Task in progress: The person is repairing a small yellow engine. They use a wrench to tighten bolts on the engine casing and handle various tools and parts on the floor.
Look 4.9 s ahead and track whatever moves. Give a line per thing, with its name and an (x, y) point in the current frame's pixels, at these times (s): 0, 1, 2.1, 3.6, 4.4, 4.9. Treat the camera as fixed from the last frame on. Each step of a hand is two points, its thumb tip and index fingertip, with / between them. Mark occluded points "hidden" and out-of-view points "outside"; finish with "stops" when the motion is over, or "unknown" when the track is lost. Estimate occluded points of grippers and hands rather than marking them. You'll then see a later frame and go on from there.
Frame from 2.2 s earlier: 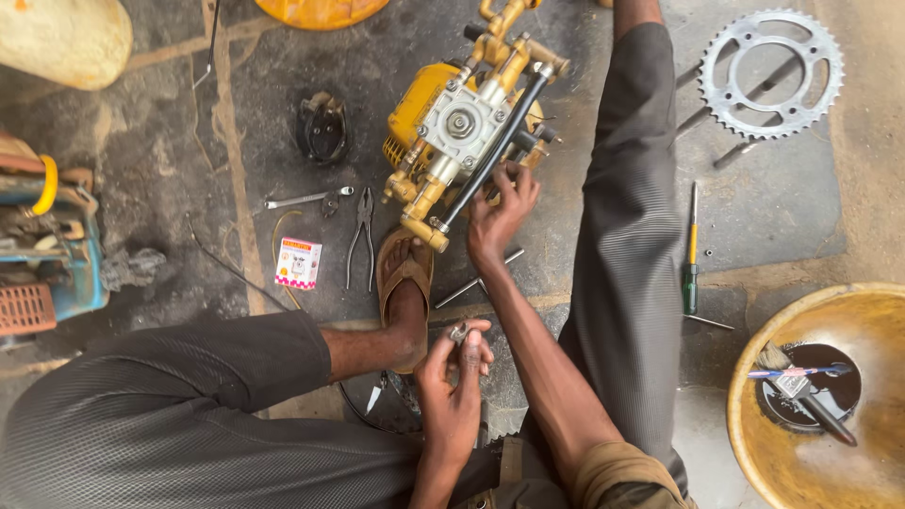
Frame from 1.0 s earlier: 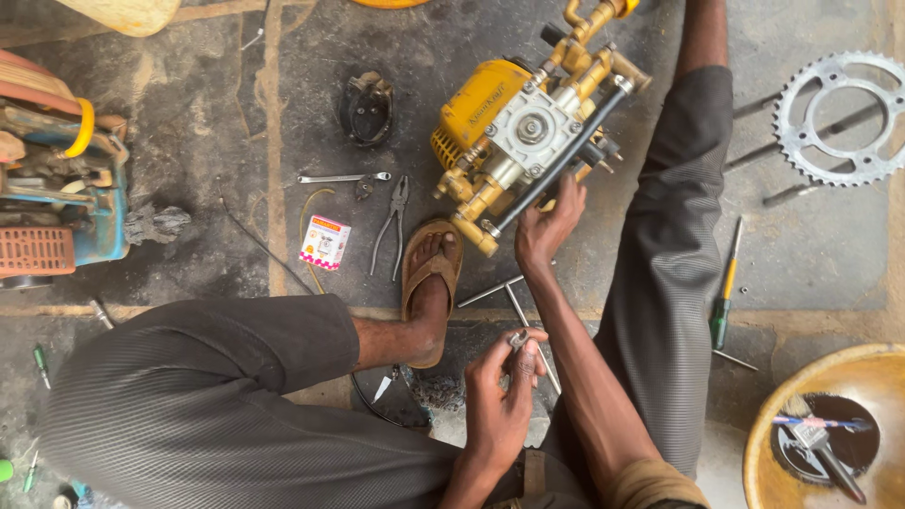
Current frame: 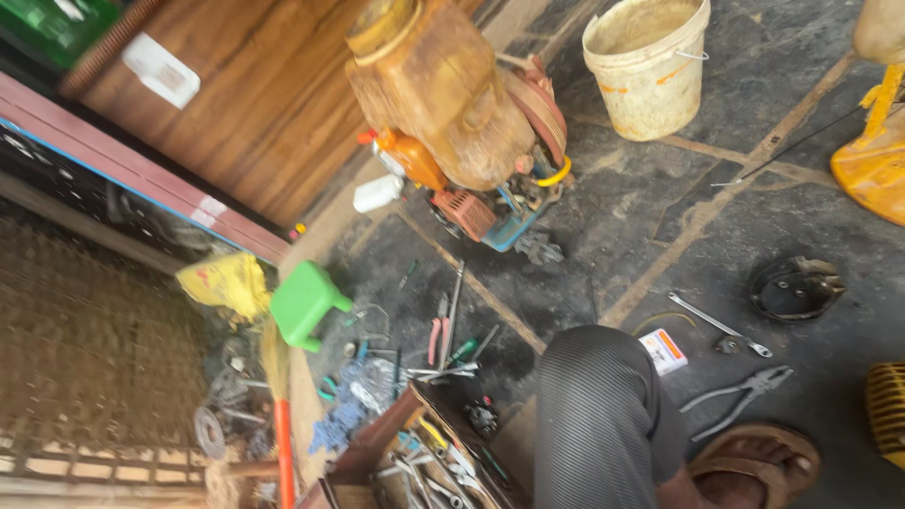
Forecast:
small yellow engine with silver pump head: (888, 410) outside (900, 353) outside outside outside
left hand: (710, 501)/(728, 503) outside outside outside/(899, 494) (898, 441)/(888, 423) outside/(890, 408)
right hand: (789, 371)/(812, 366) (879, 404)/(904, 411) (888, 395)/(899, 406) (896, 416)/outside outside outside

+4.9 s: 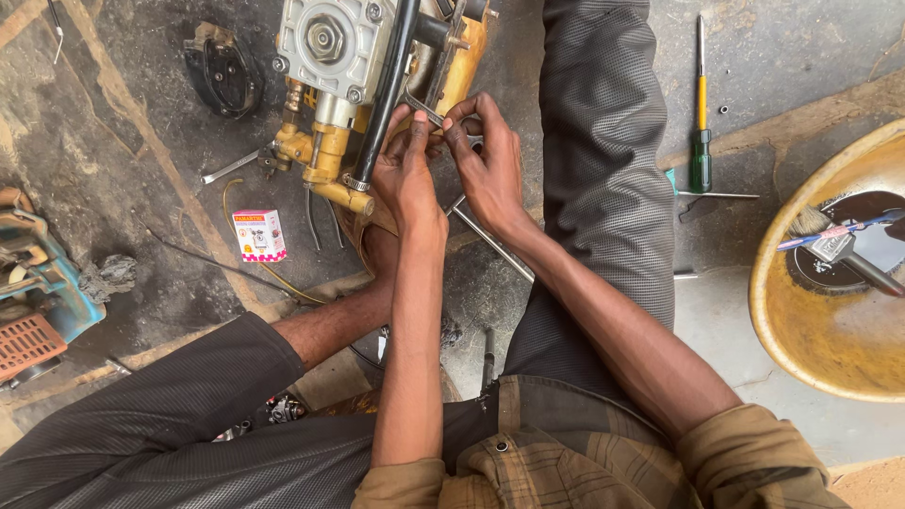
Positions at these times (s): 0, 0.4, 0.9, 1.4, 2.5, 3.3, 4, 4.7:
left hand: (422, 119)/(407, 108) (416, 125)/(403, 109) (392, 191)/(393, 175) (395, 154)/(308, 102) (390, 157)/(305, 111) stops
right hand: (444, 123)/(449, 121) (436, 127)/(440, 120) (384, 182)/(397, 147) (444, 142)/(441, 137) (376, 158)/(385, 138) (432, 119)/(424, 104) (409, 166)/(401, 151) (428, 122)/(420, 114)

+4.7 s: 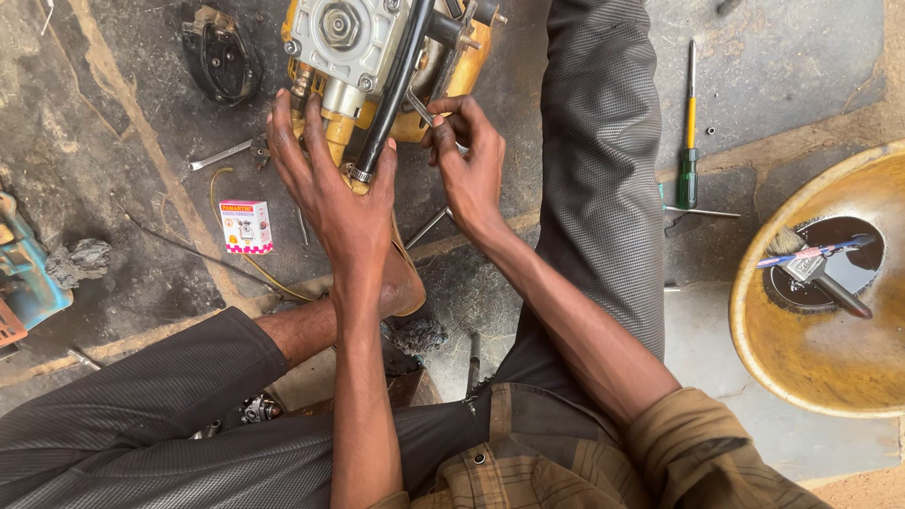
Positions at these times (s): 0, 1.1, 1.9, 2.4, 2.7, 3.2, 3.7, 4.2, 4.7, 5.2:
silver open-ended wrench: (436, 123) (431, 124) (420, 139) (414, 148) (422, 127) (420, 116) (424, 125) (429, 134) (434, 120) (427, 121)
right hand: (437, 119)/(430, 111) (430, 118)/(430, 112) (394, 142)/(398, 127) (420, 155)/(414, 154) (427, 127)/(424, 132) (425, 112)/(426, 118) (393, 142)/(391, 132) (439, 142)/(429, 135) (442, 119)/(432, 105) (391, 134)/(386, 109)

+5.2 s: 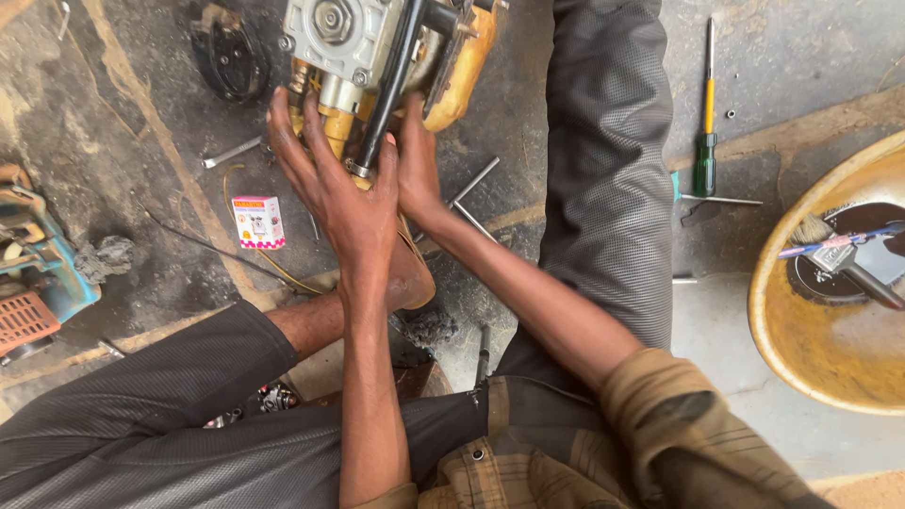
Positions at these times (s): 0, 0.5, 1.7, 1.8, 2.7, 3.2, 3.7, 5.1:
silver open-ended wrench: (429, 112) (422, 113) hidden hidden (427, 122) (422, 114) (408, 109) (430, 97)
left hand: (394, 144)/(310, 96) (392, 143)/(311, 94) (418, 97)/(290, 59) (418, 95)/(290, 58) (389, 89)/(297, 64) (388, 90)/(299, 63) (392, 87)/(304, 62) (400, 84)/(312, 61)
right hand: (393, 126)/(388, 101) (431, 118)/(421, 102) (374, 115)/(370, 109) (401, 120)/(395, 104) (440, 129)/(430, 126) (426, 123)/(421, 128) (409, 117)/(408, 115) (438, 98)/(436, 106)

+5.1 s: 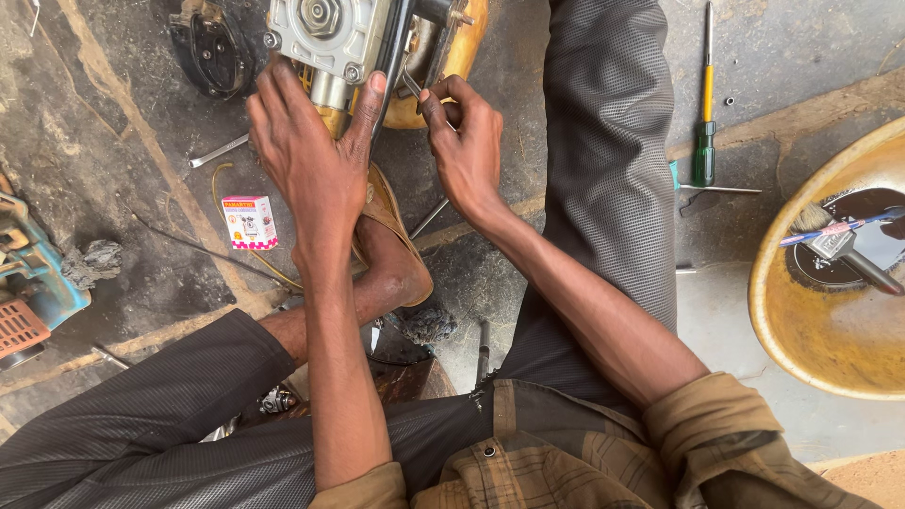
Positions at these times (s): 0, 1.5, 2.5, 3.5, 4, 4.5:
small yellow engine with silver pump head: (366, 45) (368, 37) (366, 46) (362, 48) (355, 44) (350, 65)
left hand: (388, 86)/(292, 62) (404, 102)/(275, 70) (403, 101)/(275, 64) (399, 99)/(269, 70) (395, 95)/(272, 65) (390, 98)/(267, 64)
right hand: (429, 97)/(427, 104) (372, 141)/(375, 117) (426, 92)/(425, 114) (416, 96)/(418, 116) (409, 102)/(401, 143) (394, 123)/(392, 148)

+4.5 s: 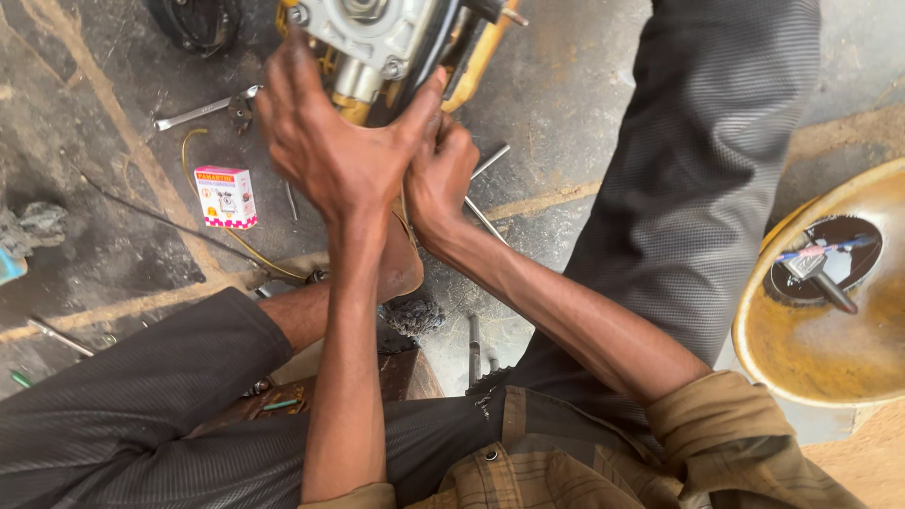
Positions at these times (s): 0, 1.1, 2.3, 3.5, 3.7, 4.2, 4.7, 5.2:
small yellow engine with silver pump head: (389, 40) (396, 28) (350, 24) (359, 11) (360, 5) (361, 8) (366, 6) (372, 7)
silver open-ended wrench: hidden hidden (419, 137) (383, 123) (390, 120) (400, 117) (405, 114) (409, 108)
left hand: (428, 83)/(291, 25) (434, 83)/(295, 14) (436, 112)/(270, 15) (415, 118)/(273, 23) (413, 118)/(277, 21) (411, 118)/(273, 20) (399, 121)/(276, 15) (406, 117)/(286, 13)
right hand: (420, 110)/(410, 136) (389, 116)/(401, 105) (421, 152)/(429, 150) (388, 133)/(379, 142) (400, 128)/(390, 143) (411, 119)/(412, 157) (410, 114)/(430, 160) (418, 105)/(449, 157)

